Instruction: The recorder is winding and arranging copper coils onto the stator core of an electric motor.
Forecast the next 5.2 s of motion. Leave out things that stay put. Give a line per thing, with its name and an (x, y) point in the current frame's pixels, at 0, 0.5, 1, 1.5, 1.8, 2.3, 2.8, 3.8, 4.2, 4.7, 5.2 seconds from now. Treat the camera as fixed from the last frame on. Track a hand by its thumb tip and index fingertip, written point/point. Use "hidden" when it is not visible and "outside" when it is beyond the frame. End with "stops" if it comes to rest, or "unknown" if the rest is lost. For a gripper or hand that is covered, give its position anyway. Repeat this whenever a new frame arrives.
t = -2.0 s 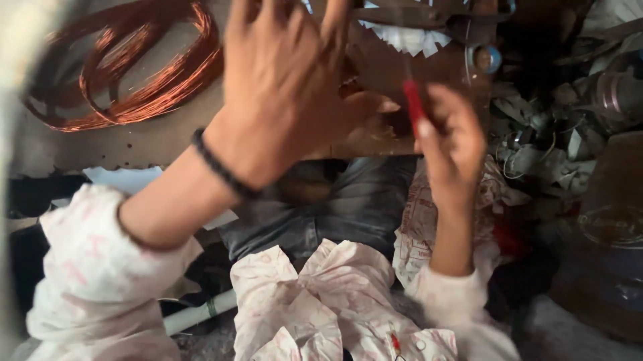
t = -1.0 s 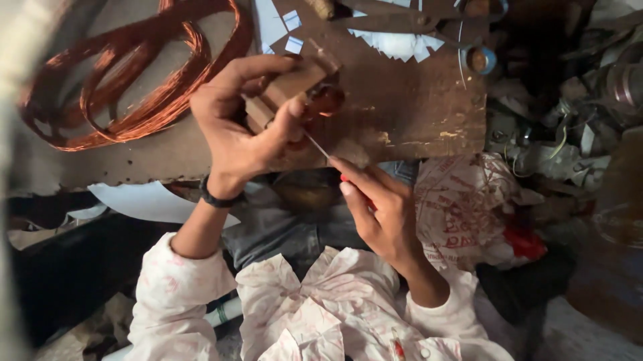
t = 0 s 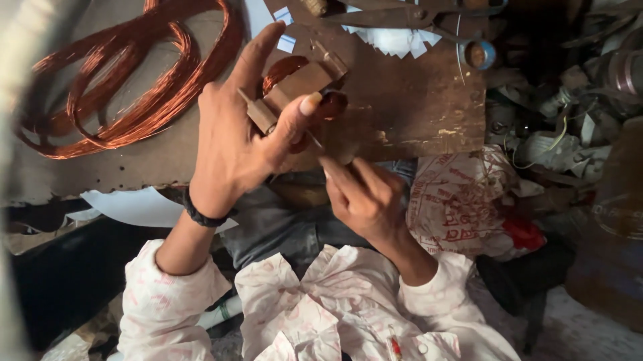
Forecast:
stator core with copper windings: (296, 90) (293, 87) (300, 111) (299, 106) (338, 102) (355, 96) (352, 95) (338, 97) (333, 106) (318, 102) (326, 101)
red-handled screwdriver: (323, 152) (324, 149) (346, 163) (370, 179) (386, 189) (369, 184) (370, 184) (367, 180) (358, 174) (351, 163) (355, 161)
left hand: (323, 107)/(277, 24) (310, 98)/(234, 14) (289, 84)/(280, 70) (296, 65)/(291, 51) (379, 86)/(360, 69) (396, 95)/(368, 74) (389, 100)/(365, 78) (378, 95)/(351, 86) (376, 104)/(358, 89) (363, 101)/(336, 6) (367, 104)/(337, 0)
right hand: (333, 168)/(324, 149) (311, 143)/(318, 116) (364, 216)/(345, 217) (354, 231)/(337, 219) (466, 315)/(407, 263) (412, 285)/(369, 245) (413, 275)/(371, 243) (379, 244)/(372, 239) (381, 234)/(372, 232) (379, 256)/(351, 227) (378, 254)/(353, 222)

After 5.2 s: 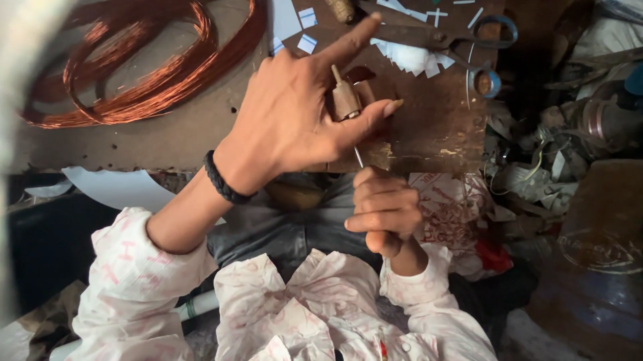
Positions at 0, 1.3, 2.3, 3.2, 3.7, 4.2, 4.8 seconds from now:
stator core with copper windings: (347, 100) (368, 101) (338, 141) (336, 129) stops
red-handled screwdriver: (361, 164) hidden (324, 28) stops
copper wire coil: (149, 55) (149, 55) (149, 55) hidden hidden (214, 296) (362, 235)
left hand: (385, 109)/(371, 7) (387, 86)/(375, 72) (337, 164)/(323, 119) unknown
right hand: (378, 256)/(351, 223) (403, 146)/(397, 180) (385, 14)/(360, 20) (411, 124)/(412, 112) (414, 120)/(413, 115) (295, 327)/(284, 254) (341, 247)/(415, 208)

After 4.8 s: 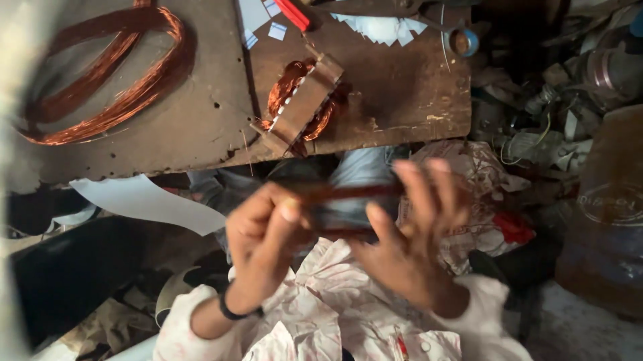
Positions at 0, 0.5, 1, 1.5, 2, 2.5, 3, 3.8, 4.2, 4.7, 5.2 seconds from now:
copper wire coil: (347, 211) (440, 193) (396, 134) (376, 108) (362, 115) (361, 107) (363, 99) (363, 117) (358, 118) (361, 124) (361, 126)
small insulation paper piece: hidden hidden hidden hidden hidden hidden hidden (416, 43) (415, 123) (419, 133) (345, 146)
left hand: (285, 206)/(295, 216) (284, 159)/(250, 45) (217, 130)/(216, 103) (269, 140)/(274, 117) (263, 119)/(267, 90) (274, 127)/(279, 103) (270, 121)/(265, 111) (297, 175)/(269, 133) (298, 164)/(280, 117) (303, 163)/(271, 121) (300, 163)/(269, 125)
right hand: (329, 225)/(388, 174) (424, 196)/(467, 176) (381, 148)/(421, 117) (342, 152)/(373, 119) (352, 126)/(359, 131) (346, 119)/(355, 121) (346, 109)/(344, 99) (420, 85)/(422, 59) (412, 143)/(420, 129) (431, 134)/(425, 123) (366, 150)/(361, 147)

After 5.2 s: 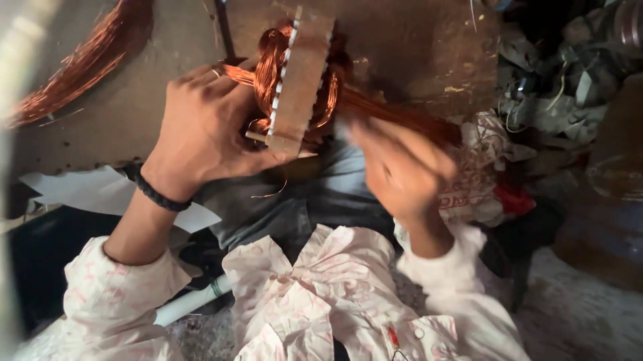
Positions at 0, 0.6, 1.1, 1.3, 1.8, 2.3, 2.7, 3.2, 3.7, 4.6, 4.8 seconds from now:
stator core with copper windings: (300, 82) (301, 80) (299, 78) (302, 78) (304, 80) (300, 75) (295, 75) (287, 81) (289, 85) (293, 74) (293, 74)
copper wire coil: (362, 104) (366, 77) (365, 73) (365, 78) (365, 84) (359, 73) (359, 68) (352, 76) (358, 102) (327, 144) (326, 137)
left hand: (291, 149)/(251, 106) (300, 144)/(258, 92) (300, 146)/(269, 81) (296, 144)/(260, 96) (298, 147)/(258, 96) (291, 148)/(260, 84) (289, 148)/(251, 85) (282, 152)/(250, 44) (279, 160)/(217, 77) (216, 76)/(236, 47) (219, 70)/(241, 67)
right hand: (367, 133)/(362, 129) (337, 90)/(336, 80) (333, 91)/(333, 78) (334, 96)/(339, 89) (331, 104)/(333, 90) (332, 93)/(328, 78) (341, 85)/(337, 75) (338, 87)/(341, 86) (355, 147)/(346, 153) (349, 113)/(350, 108) (343, 114)/(346, 116)

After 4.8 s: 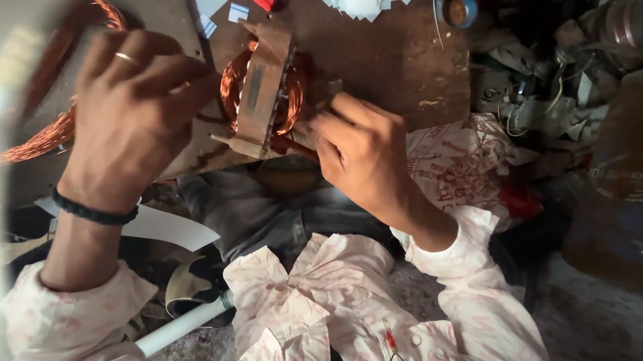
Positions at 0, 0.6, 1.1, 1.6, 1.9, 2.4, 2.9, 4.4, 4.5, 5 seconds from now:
stator core with copper windings: (263, 90) (261, 99) (260, 99) (264, 101) (266, 106) (267, 74) (251, 96) (253, 111) stops
copper wire coil: (299, 146) (302, 143) (304, 150) (311, 152) (345, 155) (333, 153) (337, 156) (278, 151) (279, 151) (285, 155)
small insulation paper piece: hidden hidden hidden hidden hidden hidden (395, 122) hidden (272, 114) (270, 123)
left hand: (194, 92)/(214, 87) (225, 137)/(243, 111) (237, 132)/(263, 84) (207, 155)/(232, 139) (244, 171)/(252, 105) (276, 139)/(248, 84) (268, 138)/(230, 71) (265, 166)/(237, 115) (265, 164)/(230, 120) (261, 166)/(233, 121)
right hand: (314, 124)/(317, 126) (308, 132)/(305, 122) (305, 128)/(299, 113) (309, 130)/(312, 121) (379, 63)/(385, 25) (362, 78)/(363, 29) (396, 133)/(400, 114) (285, 121)/(281, 114) stops

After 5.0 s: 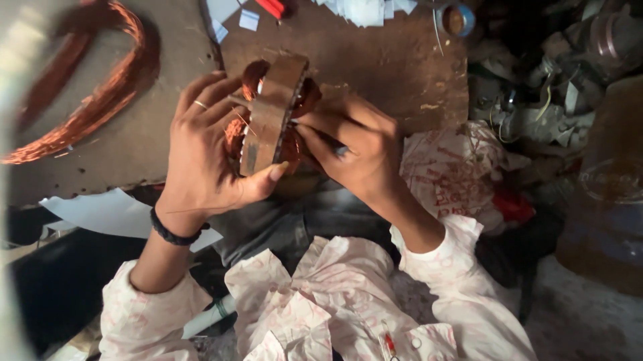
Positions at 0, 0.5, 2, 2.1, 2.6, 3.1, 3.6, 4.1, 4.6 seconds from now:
stator core with copper windings: (273, 113) (273, 114) (280, 110) (285, 112) (279, 98) (241, 130) (265, 151) stops
copper wire coil: (307, 156) (312, 160) hidden hidden (326, 187) (346, 161) (371, 150) (361, 176) (383, 168)
left hand: (284, 166)/(256, 120) (281, 165)/(252, 121) (283, 153)/(230, 63) (298, 145)/(235, 52) (296, 110)/(261, 13) (263, 123)/(225, 83) (126, 258)/(102, 190) (365, 231)/(370, 218) (334, 179)/(356, 178)
right hand: (305, 123)/(305, 112) (312, 126)/(309, 115) (324, 142)/(304, 125) (325, 144)/(310, 137) (327, 163)/(329, 117) (408, 179)/(402, 199) (448, 169)/(430, 184) (403, 257)/(405, 241) (324, 191)/(333, 152)

